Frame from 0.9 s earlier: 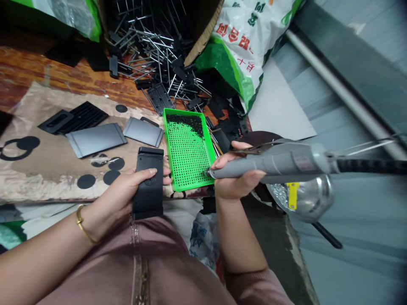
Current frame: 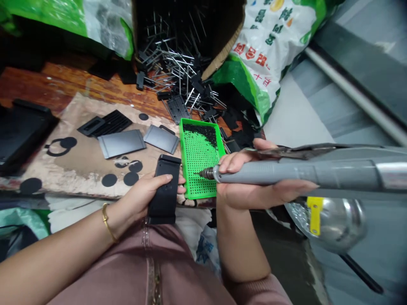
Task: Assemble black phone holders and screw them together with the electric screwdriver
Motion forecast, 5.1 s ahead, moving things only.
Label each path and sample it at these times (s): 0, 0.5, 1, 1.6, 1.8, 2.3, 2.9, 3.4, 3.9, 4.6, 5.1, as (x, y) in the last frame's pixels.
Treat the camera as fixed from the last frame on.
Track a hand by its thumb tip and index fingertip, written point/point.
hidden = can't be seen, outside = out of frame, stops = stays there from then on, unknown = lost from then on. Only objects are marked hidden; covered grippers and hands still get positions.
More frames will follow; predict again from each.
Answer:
grey electric screwdriver: (312, 170) (243, 134) (234, 132) (232, 132) (231, 134) (229, 142) (333, 172) (298, 185) (288, 180) (285, 187) (262, 180)
assembled black phone holder: (165, 189) (164, 193) (163, 194) (163, 194) (163, 194) (163, 193) (161, 172) (162, 167) stops
left hand: (174, 178)/(181, 176) (174, 180)/(177, 174) (175, 179)/(179, 175) (175, 180)/(179, 175) (175, 180)/(179, 175) (174, 178)/(178, 173) (171, 177)/(176, 171) (170, 173)/(176, 165) stops
right hand: (313, 183)/(254, 143) (243, 148)/(193, 121) (239, 143)/(187, 119) (228, 144)/(182, 126) (222, 152)/(181, 132) (219, 160)/(182, 143) (293, 186)/(242, 131) (284, 190)/(254, 161) (278, 185)/(250, 161) (285, 204)/(231, 157) (260, 195)/(215, 154)

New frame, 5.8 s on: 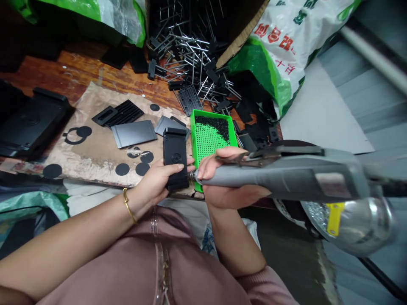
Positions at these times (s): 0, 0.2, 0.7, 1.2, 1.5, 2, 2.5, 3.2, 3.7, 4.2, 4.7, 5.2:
grey electric screwdriver: (286, 175) (347, 192) (314, 179) (327, 183) (320, 188) (279, 164) (353, 183) (313, 177) (357, 188) (294, 174) (283, 170) (274, 182)
left hand: (186, 167)/(189, 160) (184, 165)/(189, 159) (180, 154)/(189, 160) (170, 147)/(187, 156) (161, 147)/(188, 156) (165, 148)/(185, 147) (169, 147)/(185, 156) (169, 147)/(185, 153) (163, 146)/(186, 154) (165, 148)/(186, 148) stops
right hand: (276, 198)/(225, 159) (360, 206)/(284, 148) (311, 187)/(277, 156) (326, 192)/(283, 156) (372, 228)/(280, 153) (276, 189)/(206, 141) (350, 194)/(291, 152) (307, 182)/(274, 155) (368, 204)/(298, 154) (299, 206)/(222, 142) (278, 196)/(207, 145) (250, 218)/(192, 177)

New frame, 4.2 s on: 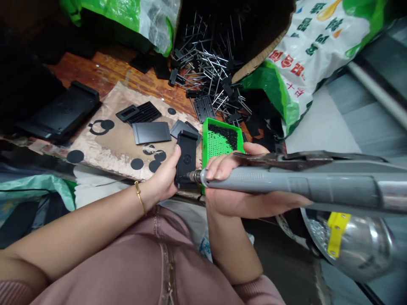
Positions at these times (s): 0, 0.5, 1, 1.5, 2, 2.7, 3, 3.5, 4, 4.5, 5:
grey electric screwdriver: (305, 183) (293, 178) (284, 186) (314, 170) (361, 154) stops
assembled black phone holder: (186, 158) (186, 159) (187, 158) (181, 157) (189, 149) (187, 160) (193, 158) (176, 161) (158, 159) (68, 105) (43, 101)
left hand: (179, 148)/(198, 151) (180, 147)/(199, 149) (180, 148)/(197, 151) (176, 147)/(195, 151) (176, 138)/(199, 140) (160, 140)/(162, 134) unknown
right hand: (316, 203)/(248, 145) (296, 195)/(234, 147) (272, 210)/(216, 173) (278, 171)/(253, 135) (198, 173)/(210, 153) (225, 156)/(217, 150) (224, 153)/(215, 148) (218, 153)/(211, 150) (182, 147)/(182, 139) (166, 164)/(162, 152) (199, 152)/(192, 146)

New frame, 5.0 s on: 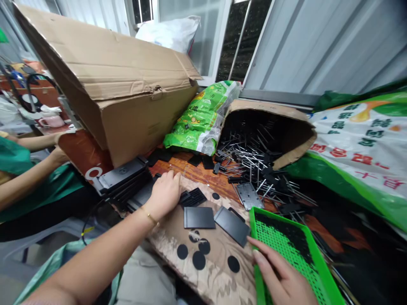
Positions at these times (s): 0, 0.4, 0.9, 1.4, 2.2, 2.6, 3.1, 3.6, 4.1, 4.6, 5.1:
black grooved holder plate: hidden hidden (211, 198) (225, 242) (222, 245) (232, 246) (227, 241) (228, 268) (217, 279) (215, 276) (211, 236)
black clamp with two metal rods: hidden hidden hidden hidden (224, 219) (305, 287) (274, 297) (253, 279) (249, 275) (247, 259) (231, 273)
left hand: (180, 184)/(180, 175) (202, 163)/(198, 159) (206, 204)/(206, 194) (234, 180)/(228, 176) (229, 215)/(222, 210) (228, 250)/(232, 238) (221, 252)/(222, 232) (228, 290)/(226, 259) (220, 254)/(239, 275) (214, 244)/(237, 281) (205, 230)/(218, 225)
right hand: (253, 255)/(244, 242) (253, 250)/(242, 249) (254, 251)/(241, 247) (254, 250)/(242, 248) (242, 243)/(233, 235) (289, 274)/(279, 265) (277, 300)/(265, 271) (256, 283)/(245, 260) (254, 282)/(243, 257) (250, 262)/(239, 246) (235, 272)/(223, 264)

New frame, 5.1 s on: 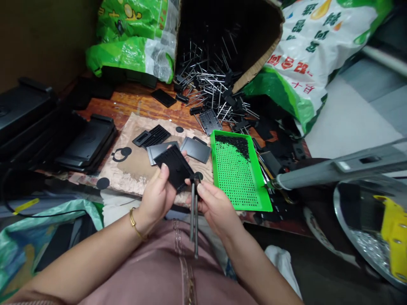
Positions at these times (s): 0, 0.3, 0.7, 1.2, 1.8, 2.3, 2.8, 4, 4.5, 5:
black grooved holder plate: (174, 166) (180, 189) (176, 191) (179, 197) (179, 202) stops
black clamp with two metal rods: (195, 186) (203, 198) (209, 172) (195, 170) (194, 173) (194, 175) (190, 176) stops
left hand: (168, 163)/(180, 155) (170, 170)/(183, 184) (178, 174)/(191, 187) (178, 176)/(196, 188) (189, 178)/(203, 197) (195, 189)/(200, 194) (197, 188)/(196, 194) (199, 196)/(193, 196) (191, 186)/(194, 193) (198, 192)/(193, 193)
right hand: (198, 184)/(188, 183) (201, 195)/(191, 192) (209, 174)/(200, 167) (198, 172)/(189, 165) (198, 174)/(189, 168) (197, 177)/(188, 171) (191, 176)/(184, 168) (192, 177)/(180, 169) stops

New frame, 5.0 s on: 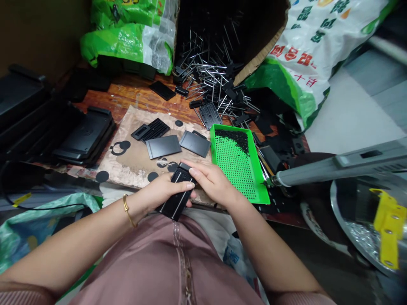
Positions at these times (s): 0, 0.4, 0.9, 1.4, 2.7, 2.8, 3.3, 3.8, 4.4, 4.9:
black grooved holder plate: (177, 194) (176, 189) (186, 170) (158, 175) (158, 172) (160, 173) (165, 173) (174, 172) (170, 174) (158, 174)
black clamp with two metal rods: (186, 169) (181, 161) (164, 184) (152, 197) (153, 193) (155, 194) (156, 192) (161, 187) (167, 199) (154, 198)
black clamp with two metal rods: hidden hidden hidden hidden hidden hidden hidden (275, 123) (214, 141) (219, 138)
dark ribbed plate with holes: (209, 115) (209, 115) (209, 115) (201, 107) (181, 115) stops
left hand: (197, 184)/(192, 186) (189, 169)/(189, 172) (137, 147)/(178, 148) (158, 157)/(171, 172) (162, 159)/(176, 170) (164, 160)/(177, 172) (179, 160)/(175, 165) (191, 163)/(188, 159) (172, 159)/(187, 166) (157, 156)/(176, 168)
right hand: (190, 169)/(178, 162) (194, 163)/(186, 151) (197, 155)/(194, 157) (190, 111)/(189, 115) (238, 108)/(244, 109) (233, 118)/(246, 113) (264, 110)/(269, 109) (283, 104)/(281, 105) (208, 139)/(208, 128) (215, 145)/(210, 133)

